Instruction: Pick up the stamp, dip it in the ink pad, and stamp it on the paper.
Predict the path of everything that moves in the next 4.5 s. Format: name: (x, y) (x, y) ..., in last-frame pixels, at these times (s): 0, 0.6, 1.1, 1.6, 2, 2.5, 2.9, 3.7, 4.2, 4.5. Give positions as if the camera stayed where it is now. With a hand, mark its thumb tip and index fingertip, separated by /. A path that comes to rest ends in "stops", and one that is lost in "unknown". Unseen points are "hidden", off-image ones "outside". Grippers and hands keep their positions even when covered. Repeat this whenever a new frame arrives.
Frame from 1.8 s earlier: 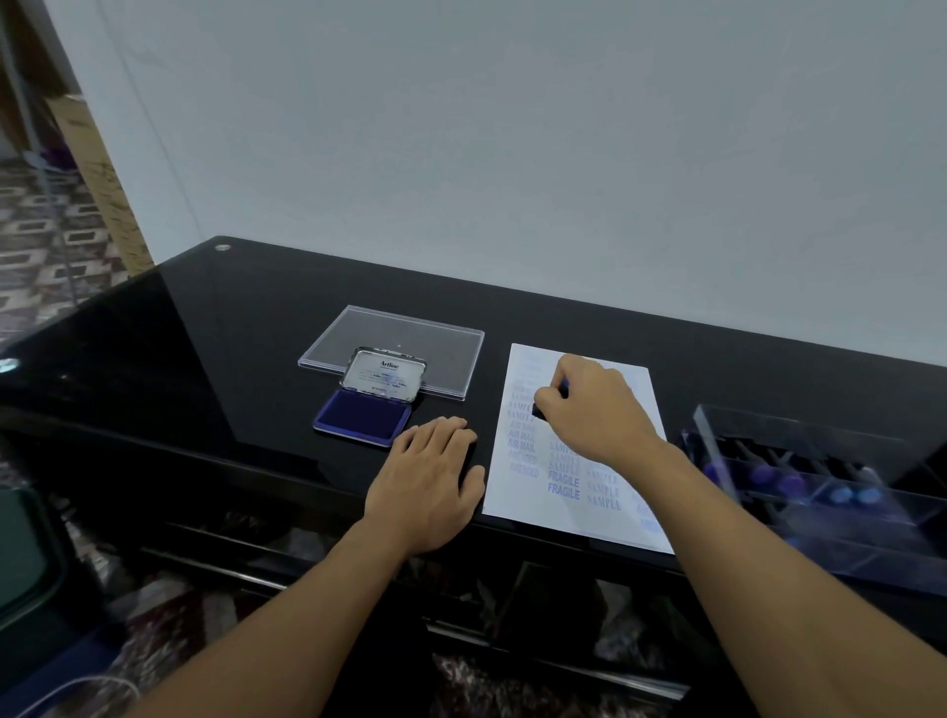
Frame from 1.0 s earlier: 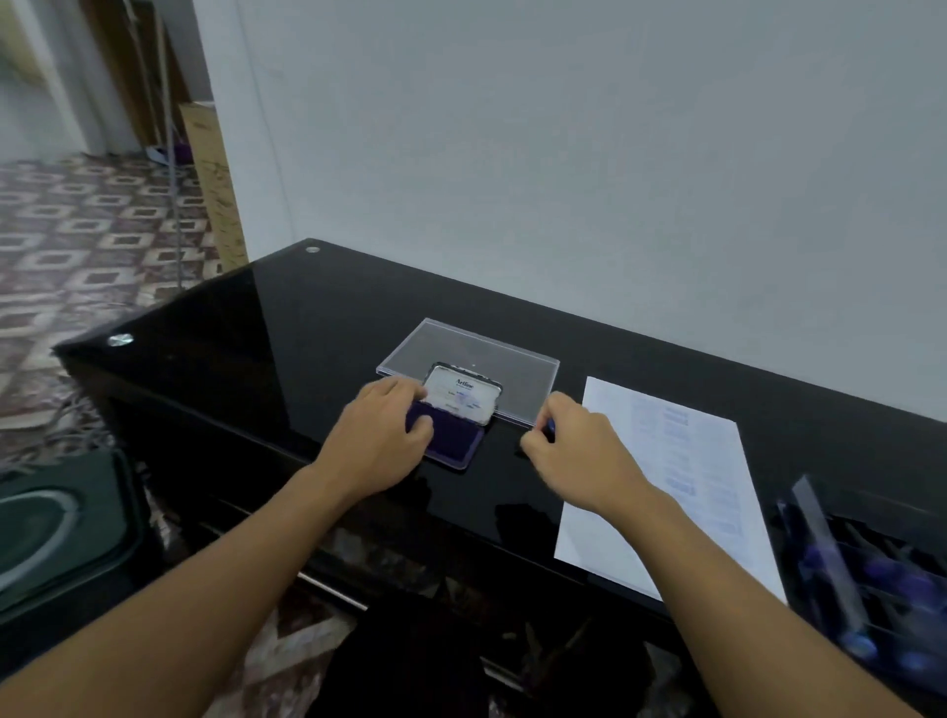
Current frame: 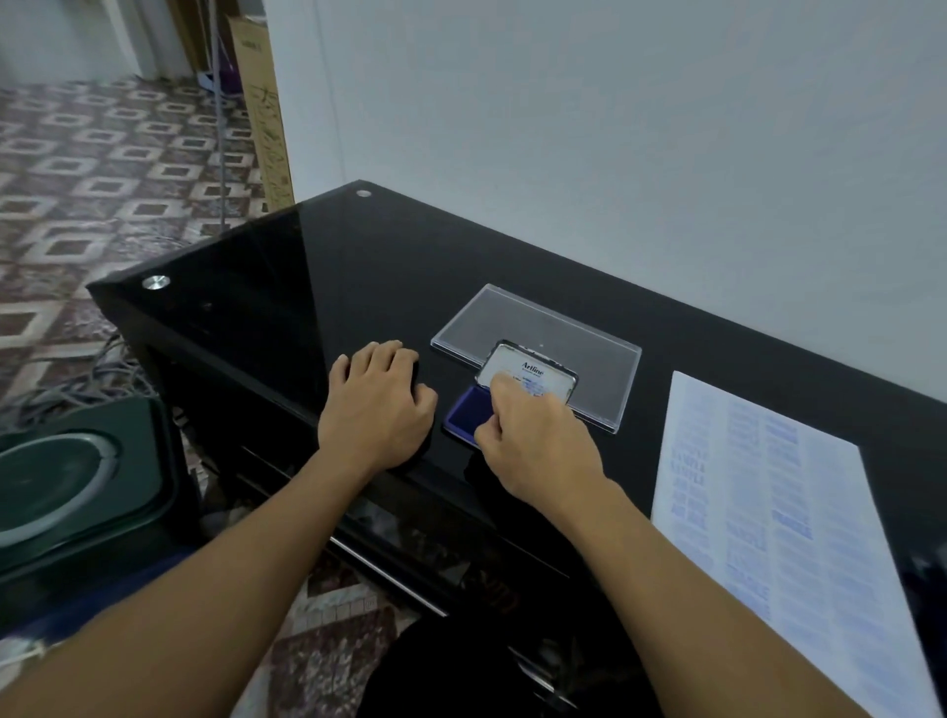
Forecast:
blue-handled rubber stamp: hidden hidden hidden (555, 405) (683, 449) (715, 524) (705, 550) hidden hidden hidden
left hand: (420, 383)/(413, 354) (420, 383)/(413, 355) (420, 383)/(413, 353) (464, 386)/(459, 355) (545, 411)/(541, 387) (632, 502)/(623, 462) (622, 516)/(623, 469) (629, 530)/(618, 473) stops
right hand: (491, 413)/(502, 410) (493, 409)/(503, 407) (495, 405)/(504, 403) (543, 396)/(556, 410) (669, 443)/(686, 460) (714, 499)/(735, 518) (699, 534)/(722, 547) (699, 531)/(715, 555) (692, 524)/(699, 538) (702, 539)/(706, 548)

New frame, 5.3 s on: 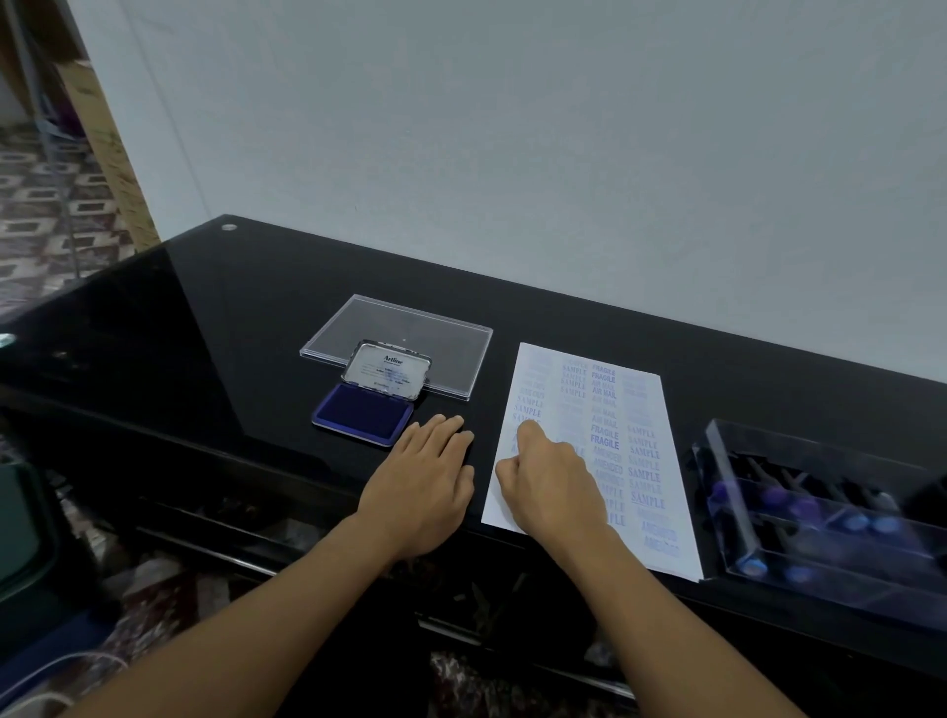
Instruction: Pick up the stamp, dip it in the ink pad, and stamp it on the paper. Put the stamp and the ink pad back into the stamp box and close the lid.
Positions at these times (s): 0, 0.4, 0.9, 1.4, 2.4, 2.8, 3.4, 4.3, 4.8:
blue-handled rubber stamp: hidden hidden (542, 442) (564, 441) (881, 518) (881, 553) (882, 601) hidden hidden
left hand: (468, 468)/(467, 433) (468, 467)/(468, 432) (468, 462)/(470, 427) (468, 461)/(469, 427) (702, 468)/(697, 439) (760, 498)/(757, 491) (760, 499)/(759, 487) (519, 394)/(519, 373) (325, 345)/(334, 353)
right hand: (520, 453)/(524, 458) (516, 454)/(519, 456) (542, 423)/(554, 437) (566, 414)/(580, 431) (832, 492)/(858, 504) (840, 528)/(862, 527) (836, 530)/(861, 537) (627, 420)/(626, 428) (443, 383)/(435, 387)

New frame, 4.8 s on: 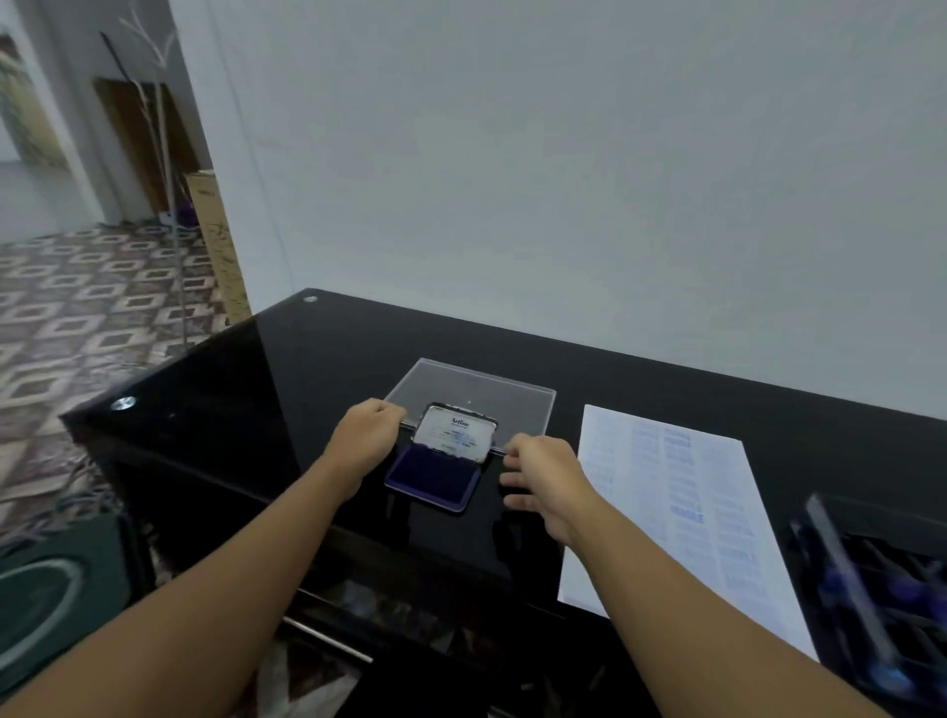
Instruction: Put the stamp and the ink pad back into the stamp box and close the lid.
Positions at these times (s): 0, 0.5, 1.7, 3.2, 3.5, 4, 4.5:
Artline ink pad: (444, 456) (444, 455) (542, 470) outside outside stops
left hand: (399, 409)/(405, 417) (394, 392)/(411, 410) (516, 435)/(514, 459) outside outside outside (559, 429)/(562, 443)
right hand: (511, 447)/(503, 452) (510, 432)/(499, 439) (597, 479)/(587, 483) outside outside outside (716, 479)/(714, 498)

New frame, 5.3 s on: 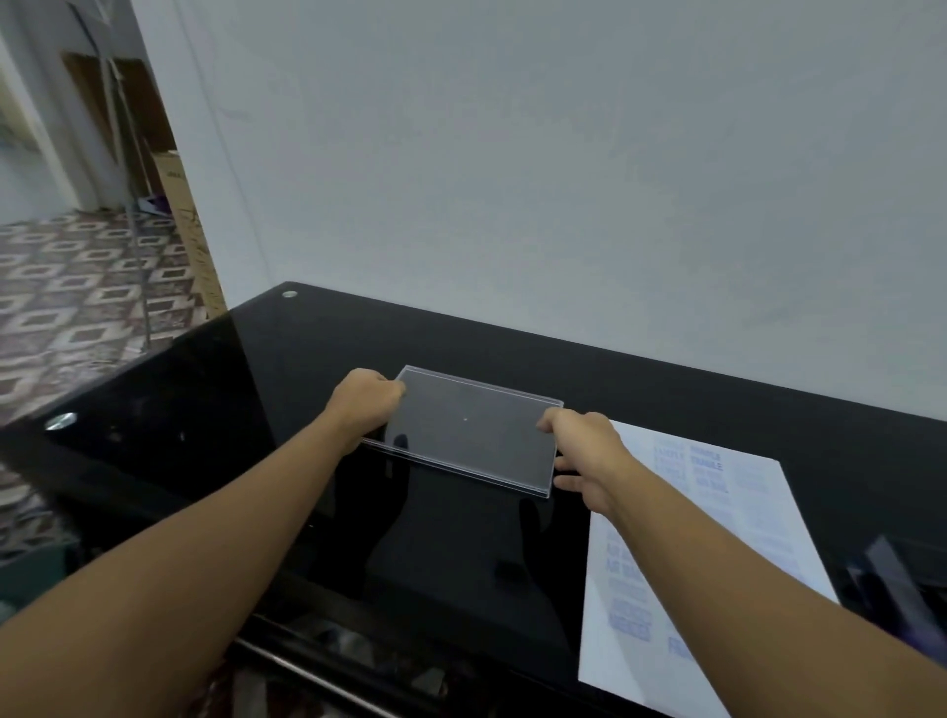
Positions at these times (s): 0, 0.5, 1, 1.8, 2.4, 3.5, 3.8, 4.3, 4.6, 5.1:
clear plastic lid: (465, 426) (527, 390) (794, 410) outside outside outside outside outside (926, 435) (909, 418)
clear plastic stamp box: (903, 607) (903, 607) (903, 607) (903, 607) (903, 607) outside outside (940, 524) (896, 463) (894, 445)
left hand: (397, 391)/(395, 411) (428, 346)/(439, 360) (618, 353)/(632, 379) outside outside outside outside outside/(931, 489) (904, 446)/(874, 433) (887, 427)/(859, 415)
right hand: (543, 428)/(550, 426) (666, 388)/(644, 395) outside outside outside outside outside outside outside (937, 437)/(926, 428)

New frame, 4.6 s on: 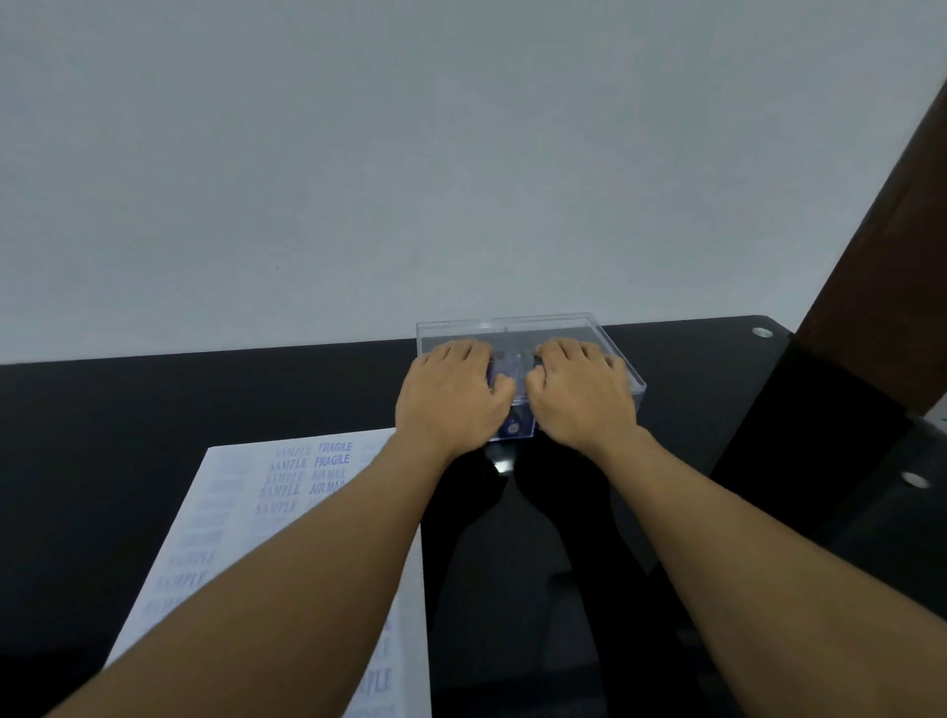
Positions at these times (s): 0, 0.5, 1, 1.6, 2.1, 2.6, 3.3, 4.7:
stack of stamped white paper: (289, 577) (289, 577) (289, 577) (289, 577) (297, 587) (302, 552) (327, 436) (327, 431)
left hand: (496, 375)/(485, 367) (489, 359)/(478, 351) (459, 349)/(457, 320) (181, 572)/(194, 492) outside outside/(64, 695) (174, 560)/(171, 506) (175, 546)/(186, 490)
right hand: (541, 368)/(545, 362) (531, 354)/(533, 345) (529, 359)/(536, 345) (404, 573)/(416, 508) outside/(379, 693) outside/(379, 665) (385, 532)/(397, 492) (377, 510)/(385, 462)

